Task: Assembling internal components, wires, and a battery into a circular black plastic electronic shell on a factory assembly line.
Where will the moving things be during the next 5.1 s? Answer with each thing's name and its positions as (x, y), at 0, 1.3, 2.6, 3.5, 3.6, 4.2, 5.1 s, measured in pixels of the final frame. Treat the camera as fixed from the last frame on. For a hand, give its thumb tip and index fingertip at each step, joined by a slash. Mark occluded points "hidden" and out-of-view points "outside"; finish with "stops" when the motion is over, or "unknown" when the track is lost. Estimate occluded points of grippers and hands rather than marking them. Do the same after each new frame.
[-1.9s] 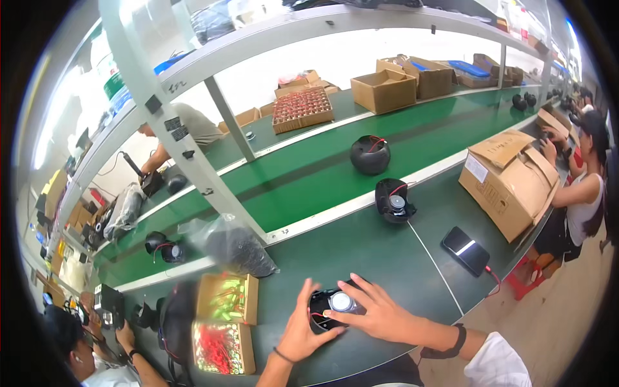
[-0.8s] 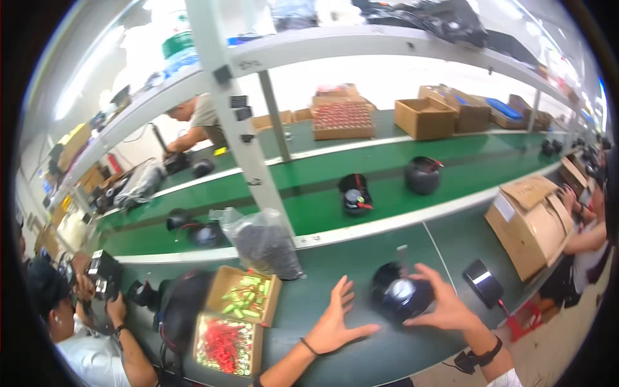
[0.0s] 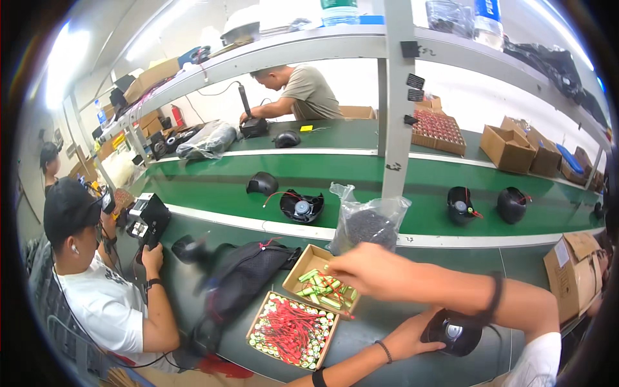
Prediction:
black shell half with speaker: (453, 332) (450, 312) (452, 310) (448, 315) (447, 317) (482, 278) (480, 208)
black shell half with speaker: (302, 206) (302, 206) (302, 206) (302, 206) (302, 206) (302, 206) (392, 206)
green battery with red wires: hidden (492, 288) (444, 318) hidden hidden (469, 282) (477, 214)
left hand: (444, 341)/(444, 309) (433, 332)/(426, 289) (431, 344)/(432, 302) (352, 365)/(326, 334) (366, 369)/(344, 334) (452, 301)/(434, 263) (385, 213)/(386, 192)
right hand: (344, 279)/(332, 273) (484, 309)/(475, 294) (431, 355)/(437, 340) (436, 344)/(429, 331) (430, 348)/(420, 334) (466, 342)/(494, 308) (474, 337)/(487, 318)

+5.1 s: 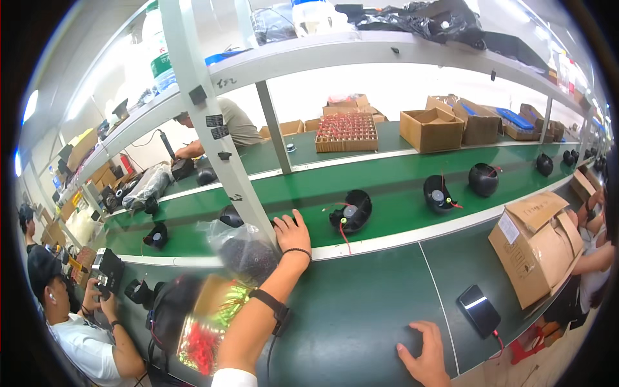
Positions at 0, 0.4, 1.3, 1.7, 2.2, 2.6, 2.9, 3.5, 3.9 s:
black shell half with speaker: (284, 225) (326, 250) (336, 339) (339, 334) (340, 337) (340, 328) (339, 335) (337, 330) (328, 333)
green battery with red wires: hidden hidden hidden hidden hidden (277, 248) (383, 291) (385, 308) (360, 314)
left hand: (295, 230)/(290, 210) (344, 281)/(363, 250) (321, 343)/(319, 334) (325, 341)/(324, 335) (314, 336)/(308, 326) (311, 337)/(311, 308) (312, 342)/(293, 298) (331, 343)/(294, 298) (329, 347)/(300, 301)
right hand: (401, 347)/(413, 325) (403, 348)/(417, 328) (241, 303)/(241, 300) (253, 291)/(254, 288) (245, 294)/(241, 289) (275, 257)/(273, 235) (385, 301)/(388, 284) (388, 315)/(386, 307) (371, 320)/(369, 308)

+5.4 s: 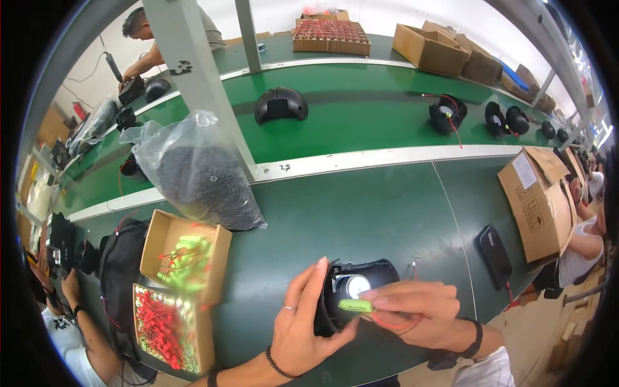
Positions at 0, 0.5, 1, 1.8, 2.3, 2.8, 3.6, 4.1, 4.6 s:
black shell half with speaker: (354, 290) (392, 291) (394, 298) (360, 295) (345, 299) (340, 299) (346, 305) (354, 308) (347, 307)
green battery with red wires: (355, 306) (394, 305) (399, 305) (351, 317) (330, 305) (320, 307) (315, 310) (322, 310) (326, 312)
left hand: (351, 319)/(323, 258) (372, 330)/(361, 263) (378, 335)/(366, 266) (355, 330)/(328, 272) (342, 321)/(318, 263) (318, 342)/(309, 302) (316, 334)/(315, 331) (317, 328)/(317, 328) (335, 332)/(294, 273)
right hand: (367, 316)/(375, 300) (408, 317)/(413, 316) (406, 309)/(410, 303) (360, 327)/(359, 318) (347, 338)/(339, 305) (341, 324)/(344, 275) (345, 322)/(344, 280) (340, 329)/(350, 278) (339, 329)/(349, 281)

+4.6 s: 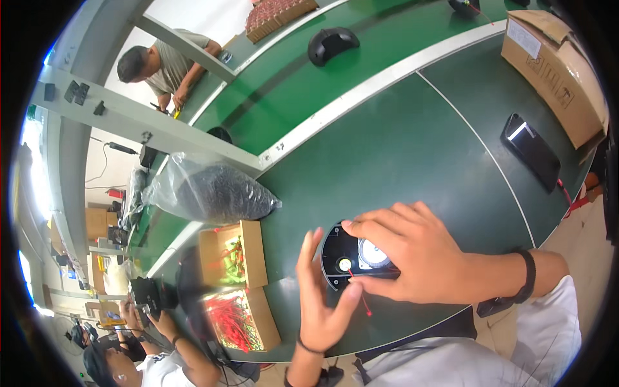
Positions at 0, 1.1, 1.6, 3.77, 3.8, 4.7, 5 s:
black shell half with speaker: (363, 254) (384, 257) (388, 260) (353, 252) (359, 251) (352, 240) (356, 253)
black curved shell cover: (333, 45) (333, 45) (333, 45) (333, 45) (333, 45) (409, 8) (376, 12)
green battery with red wires: (344, 264) (368, 280) (375, 283) (336, 226) (342, 226) (365, 248) (370, 243)
left hand: (362, 283)/(308, 234) (387, 285)/(331, 227) (387, 284)/(333, 240) (340, 236)/(329, 209) (347, 235)/(336, 206) (364, 262)/(355, 227) (355, 241)/(338, 209)
right hand: (363, 279)/(353, 227) (437, 271)/(437, 267) (427, 277)/(435, 279) (335, 92)/(338, 58) (328, 87)/(331, 54) (405, 27)/outside (383, 43)/(384, 1)

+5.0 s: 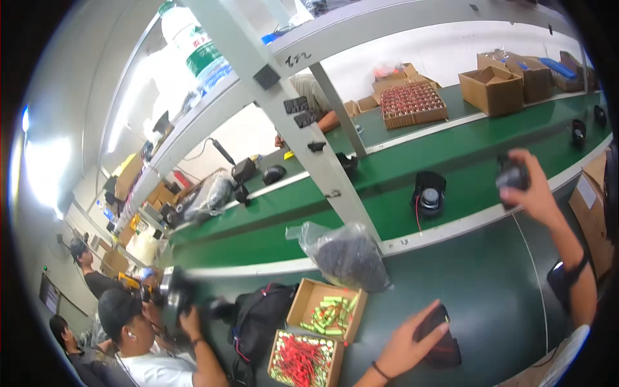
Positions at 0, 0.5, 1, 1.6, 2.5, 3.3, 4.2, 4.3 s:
black shell half with speaker: (438, 337) (447, 340) (459, 341) (451, 343) (455, 344) (451, 353) (455, 348) (455, 348)
black curved shell cover: (513, 178) (488, 329) (489, 328) (508, 354) (498, 354) (482, 320) (479, 351) (479, 350)
green battery with red wires: (452, 331) (459, 327) (466, 322) (460, 322) (460, 321) (460, 333) hidden hidden
left hand: (443, 327)/(436, 303) (455, 321)/(459, 302) (464, 326)/(470, 302) (457, 327)/(466, 303) (459, 325)/(465, 301) (458, 338)/(467, 310) (459, 342)/(468, 317) (459, 342)/(468, 318)
right hand: (505, 196)/(514, 158) (480, 360)/(498, 302) (502, 321)/(500, 298) (514, 357)/(515, 334) outside/(499, 343) (470, 326)/(476, 304) (488, 343)/(477, 325) (488, 342)/(477, 325)

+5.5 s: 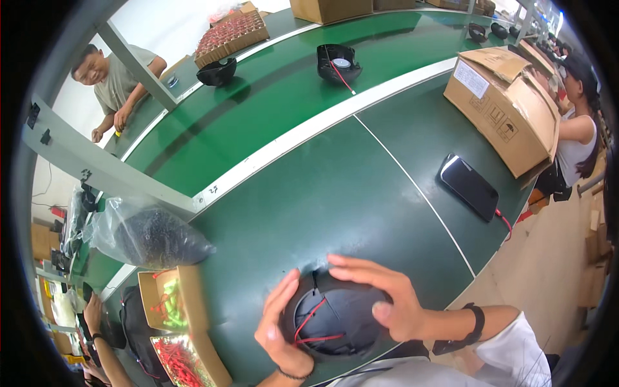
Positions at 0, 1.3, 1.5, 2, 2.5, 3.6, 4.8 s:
black shell half with speaker: (309, 317) (314, 319) (315, 319) (319, 311) (306, 309) (268, 154) (243, 98)
black curved shell cover: (354, 310) (356, 310) (355, 309) (354, 303) (343, 302) (302, 141) (257, 101)
left hand: (271, 325)/(298, 282) (299, 330)/(306, 284) (300, 329)/(314, 293) (311, 341)/(311, 297) (287, 312)/(297, 271) (301, 180)/(241, 138) (259, 112)/(204, 90)
right hand: (367, 306)/(337, 272) (364, 321)/(341, 279) (364, 328)/(343, 285) (364, 322)/(342, 285) (360, 292)/(329, 263) (328, 167)/(340, 121) (346, 39)/(355, 28)

